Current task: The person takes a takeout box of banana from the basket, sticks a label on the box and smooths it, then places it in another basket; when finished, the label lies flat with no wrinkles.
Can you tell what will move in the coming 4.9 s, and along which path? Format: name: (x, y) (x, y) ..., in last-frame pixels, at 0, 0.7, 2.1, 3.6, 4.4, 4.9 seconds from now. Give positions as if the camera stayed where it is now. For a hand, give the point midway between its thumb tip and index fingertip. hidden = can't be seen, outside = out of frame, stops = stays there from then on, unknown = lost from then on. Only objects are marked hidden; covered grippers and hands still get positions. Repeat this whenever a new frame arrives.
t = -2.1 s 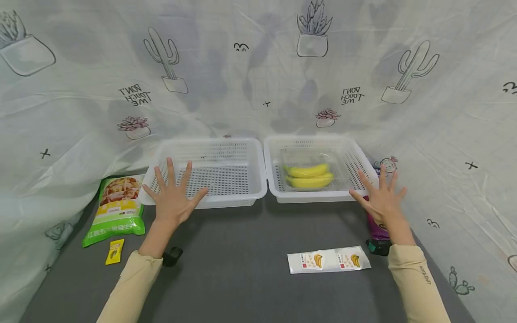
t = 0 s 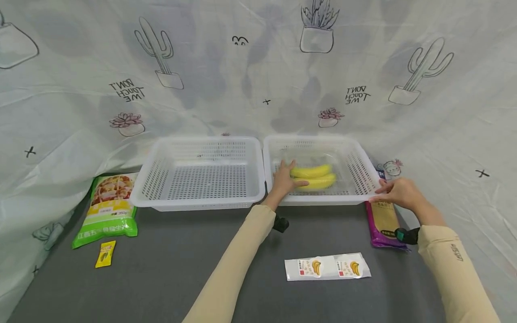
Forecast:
clear plastic takeout box of bananas: (312, 172) (312, 173) (319, 169) (319, 179) (320, 221) (303, 245)
left hand: (299, 171) (307, 177) (306, 173) (291, 189) (284, 241) (267, 265)

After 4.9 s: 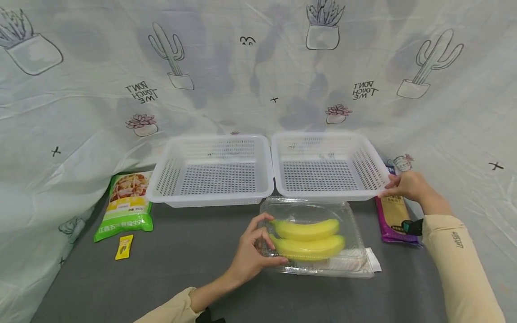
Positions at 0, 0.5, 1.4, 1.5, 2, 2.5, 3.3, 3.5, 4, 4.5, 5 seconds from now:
clear plastic takeout box of bananas: (311, 238) (284, 240) (238, 247) (232, 248) (215, 241) (214, 235) stops
left hand: (276, 258) (252, 264) (200, 274) (194, 275) (172, 268) (172, 259) (184, 258) (205, 259) (283, 272) (304, 267) (303, 265)
right hand: (383, 196) (383, 196) (383, 196) (383, 196) (382, 196) (383, 196) (379, 189) (374, 199) (363, 233) (343, 255) (332, 261)

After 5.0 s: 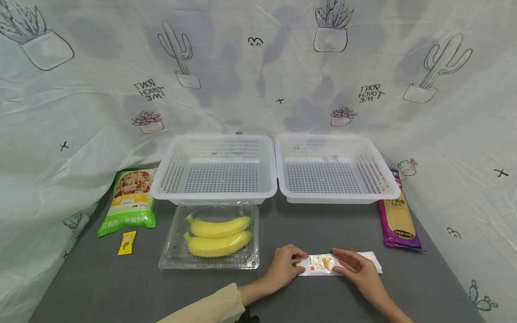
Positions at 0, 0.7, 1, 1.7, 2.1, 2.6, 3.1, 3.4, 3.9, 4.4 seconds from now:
white banana label sticker: (320, 263) (320, 263) (320, 263) (321, 264) (336, 258) (341, 252) (338, 244) (332, 240) (313, 236) (296, 232)
left hand: (305, 266) (304, 266) (305, 267) (305, 267) (304, 271) (306, 274) (276, 263) (227, 251) (168, 252) (173, 250)
right hand: (333, 263) (328, 266) (327, 266) (332, 269) (343, 263) (351, 256) (347, 249) (341, 244) (323, 238) (306, 233)

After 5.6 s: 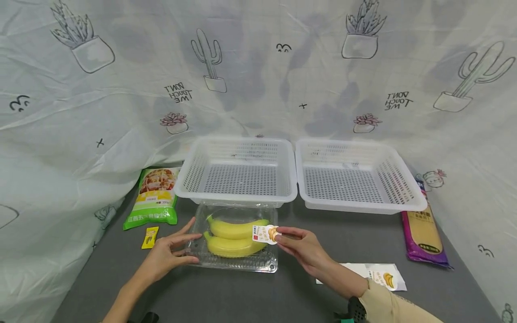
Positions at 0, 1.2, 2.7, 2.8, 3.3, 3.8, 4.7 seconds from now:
white banana label sticker: (266, 234) (245, 227) (238, 231) stops
right hand: (274, 236) (251, 224) (235, 226) (234, 223) (232, 216) (230, 225) (221, 272)

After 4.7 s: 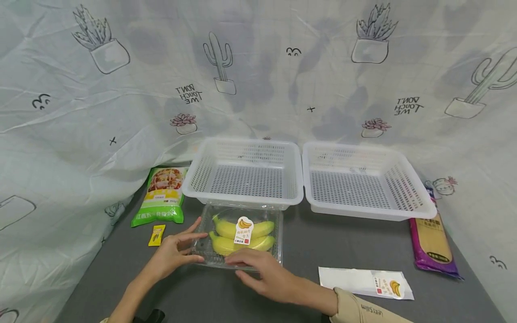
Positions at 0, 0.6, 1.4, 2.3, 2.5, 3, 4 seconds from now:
clear plastic takeout box of bananas: (240, 237) (240, 237) (237, 237) (241, 246) (245, 243) (247, 237) (256, 200)
white banana label sticker: (243, 231) (243, 231) (241, 230) (246, 238) (252, 236) (257, 228) (267, 193)
left hand: (202, 249) (188, 216) (192, 197) stops
right hand: (226, 271) (259, 276) (252, 252) (264, 270) (270, 268) (277, 263) (285, 225)

